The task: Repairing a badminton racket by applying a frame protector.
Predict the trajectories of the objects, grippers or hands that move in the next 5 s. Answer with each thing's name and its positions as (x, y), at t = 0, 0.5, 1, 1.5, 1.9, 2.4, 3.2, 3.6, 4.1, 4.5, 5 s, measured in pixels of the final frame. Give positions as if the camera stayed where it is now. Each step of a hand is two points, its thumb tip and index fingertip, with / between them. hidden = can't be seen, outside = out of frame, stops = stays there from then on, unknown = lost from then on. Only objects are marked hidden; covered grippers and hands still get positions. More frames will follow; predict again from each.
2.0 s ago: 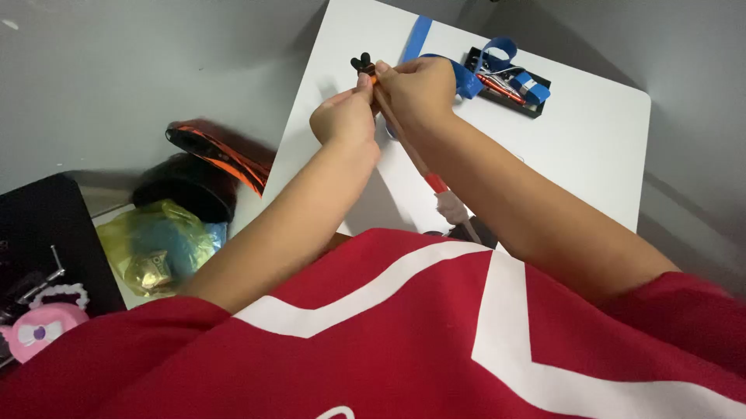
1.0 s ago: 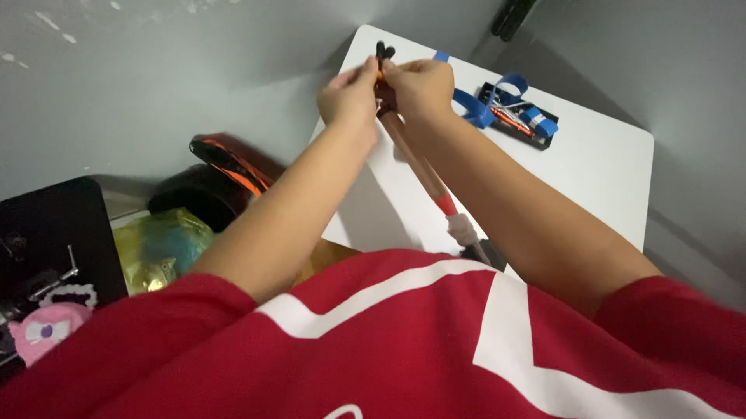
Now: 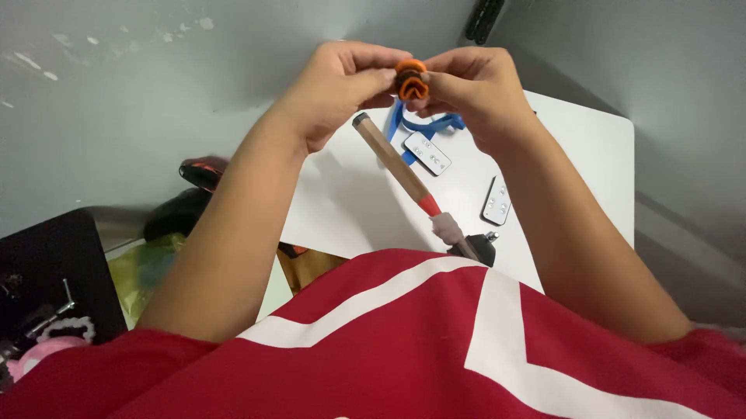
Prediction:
orange and black rolled grip: (410, 81) (451, 97) (480, 85) (499, 58) (490, 59) (440, 130) (426, 147) (434, 154) (440, 150) (462, 126) (446, 126)
left hand: (392, 72)/(413, 62) (433, 81)/(444, 70) (463, 75)/(473, 66) (482, 46)/(480, 29) (474, 37)/(487, 26) (428, 118)/(425, 107) (416, 143)/(423, 136) (420, 149)/(429, 142) (418, 146)/(436, 136) (435, 133)/(445, 115) (431, 124)/(443, 110)
right hand: (422, 73)/(414, 72) (456, 78)/(461, 70) (483, 57)/(499, 55) (515, 32)/(519, 18) (517, 34)/(507, 14) (448, 122)/(463, 118) (440, 140)/(451, 138) (455, 147)/(429, 137) (463, 156)/(464, 148) (464, 117)/(497, 130) (461, 133)/(442, 100)

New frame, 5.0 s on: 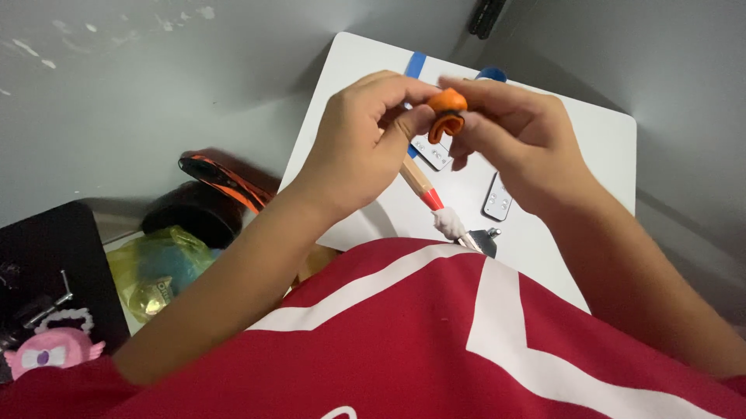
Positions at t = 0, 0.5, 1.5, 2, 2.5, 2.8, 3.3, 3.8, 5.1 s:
orange and black rolled grip: (446, 114) (447, 92) (476, 69) (474, 71) (475, 78) (473, 92) (465, 93) (461, 124) (500, 93)
small white remote-like pad: (498, 199) (498, 199) (498, 199) (498, 199) (498, 199) (498, 199) (498, 199) (498, 199) (476, 175)
left hand: (431, 112)/(443, 97) (430, 78)/(442, 74) (463, 86)/(474, 65) (469, 80)/(461, 64) (468, 91)/(467, 81) (463, 107)/(469, 83) (444, 102)/(459, 74) (444, 123)/(450, 116) (459, 216)/(436, 211)
right hand: (462, 121)/(442, 88) (461, 104)/(474, 109) (487, 74)/(500, 59) (481, 71)/(504, 74) (496, 89)/(499, 77) (503, 96)/(483, 85) (484, 109)/(476, 81) (456, 144)/(458, 105) (469, 178)/(497, 155)

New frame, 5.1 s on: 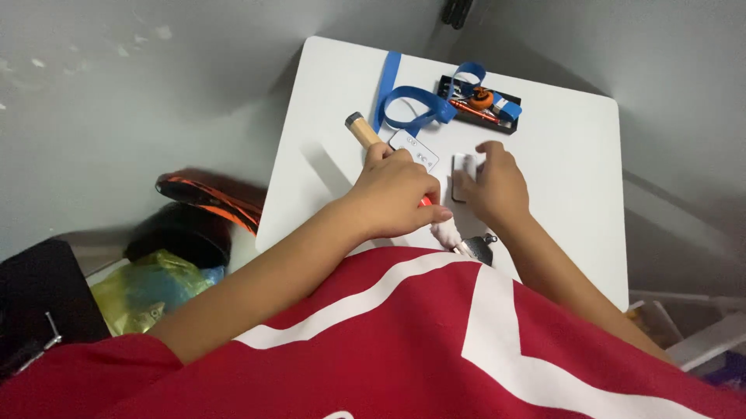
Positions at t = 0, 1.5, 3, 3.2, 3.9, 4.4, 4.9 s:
red and white badminton racket: (446, 234) (433, 208) (529, 229) (496, 229) (500, 240) (500, 239) (496, 245)
small black vise with metal crank: (478, 249) (429, 222) (441, 236) (446, 226) (448, 231) (449, 229) (455, 231)
small white remote-like pad: (463, 177) (460, 157) stops
left hand: (448, 220)/(426, 216) (406, 206)/(381, 209) (407, 216)/(377, 237) (408, 223)/(370, 247) (419, 222)/(386, 236) stops
right hand: (457, 179)/(483, 154) (410, 219)/(426, 195) (444, 183)/(436, 175) (486, 169)/(475, 161) (470, 213)/(432, 198) (441, 174)/(422, 190) (442, 197)/(433, 210)

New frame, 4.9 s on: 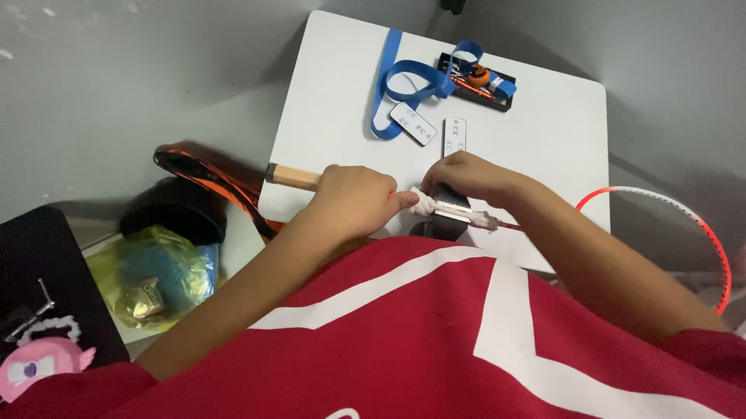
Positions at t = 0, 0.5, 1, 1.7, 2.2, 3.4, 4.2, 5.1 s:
red and white badminton racket: (490, 221) (492, 226) (494, 225) (494, 230) (488, 229) (484, 223) (490, 236) (487, 244)
right hand: (436, 177)/(426, 190) (441, 177)/(445, 186) (457, 183)/(463, 194) (460, 180)/(468, 200) (449, 170)/(460, 186) (406, 160)/(401, 177) (423, 168)/(419, 196) (450, 190)/(471, 208)

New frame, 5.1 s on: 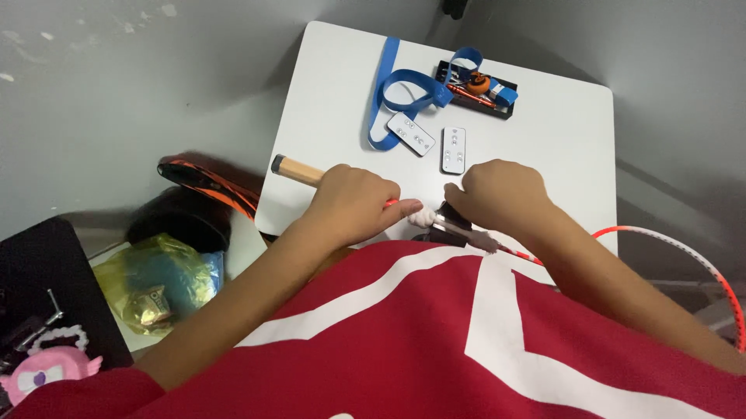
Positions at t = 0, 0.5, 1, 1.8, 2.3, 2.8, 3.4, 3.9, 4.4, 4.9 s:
red and white badminton racket: (492, 244) (488, 231) (485, 235) (487, 210) (485, 193) (486, 199) (537, 199) (570, 195) (573, 190) (570, 188)
long blue grip tape: (411, 91) (411, 91) (411, 91) (411, 91) (422, 73) (514, 106) (466, 98) stops
red-handled awl: (470, 97) (470, 97) (470, 97) (470, 97) (494, 63) (719, 36) outside outside outside outside
small black vise with metal crank: (451, 226) (442, 221) (437, 224) (435, 201) stops
left hand: (419, 207)/(379, 220) (410, 203)/(374, 219) (407, 203)/(369, 223) (401, 185)/(370, 210) (398, 182)/(372, 210) (398, 176)/(380, 190) (548, 167)/(527, 153) (578, 190)/(557, 198) (580, 188)/(560, 191) (577, 186)/(556, 190)
right hand: (453, 191)/(475, 208) (422, 173)/(446, 180) (410, 181)/(414, 197) (469, 92)/(473, 82) (478, 83)/(479, 68) (593, 41)/(591, 26) (646, 116)/(633, 107) (613, 146)/(592, 164) (618, 141)/(598, 157) (611, 138)/(589, 154)

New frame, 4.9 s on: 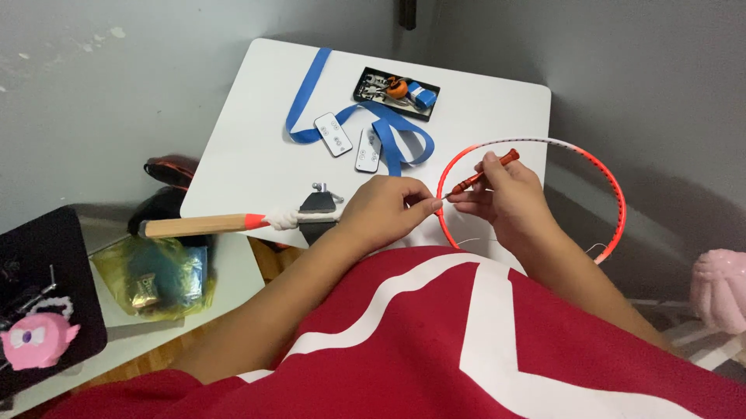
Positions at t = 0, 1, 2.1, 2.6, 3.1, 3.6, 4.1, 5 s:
red-handled awl: (479, 177) (501, 175) (509, 176) (506, 177) (502, 182) (500, 182) stops
right hand: (491, 155)/(475, 170) (499, 151)/(492, 151) (487, 171)/(492, 187) (491, 173)/(490, 188) (485, 180)/(489, 205) (476, 190)/(484, 197) (479, 181)/(480, 187) (479, 180)/(481, 191)

